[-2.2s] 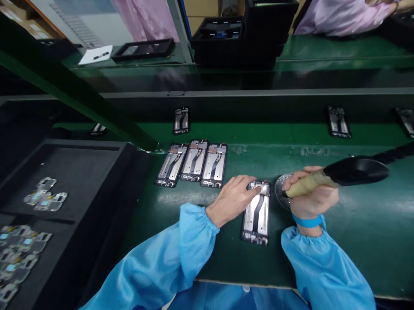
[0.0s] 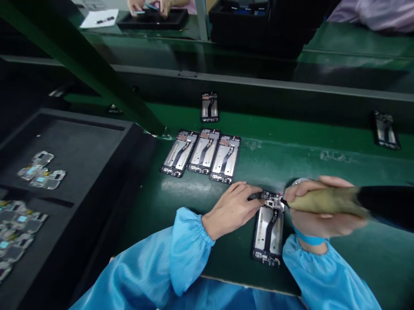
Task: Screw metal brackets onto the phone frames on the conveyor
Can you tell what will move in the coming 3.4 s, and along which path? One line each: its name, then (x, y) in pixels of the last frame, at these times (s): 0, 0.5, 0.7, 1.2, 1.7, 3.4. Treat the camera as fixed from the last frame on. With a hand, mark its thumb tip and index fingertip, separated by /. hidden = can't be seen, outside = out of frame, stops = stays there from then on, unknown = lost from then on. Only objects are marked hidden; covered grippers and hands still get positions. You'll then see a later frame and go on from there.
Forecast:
electric screwdriver with tape-wrapped grip: (353, 201) (329, 195) (332, 196) (378, 205) (384, 193) (360, 201)
black and silver phone frame: (269, 229) (268, 230) (268, 230) (268, 228) (270, 225) (291, 124)
left hand: (259, 207)/(263, 203) (260, 207)/(263, 204) (260, 208)/(263, 204) (257, 206)/(261, 204) (266, 201)/(264, 196) (261, 125)/(260, 116)
right hand: (368, 219)/(326, 182) (335, 201)/(300, 179) (338, 201)/(303, 178) (389, 219)/(339, 179) (384, 204)/(342, 178) (406, 221)/(350, 183)

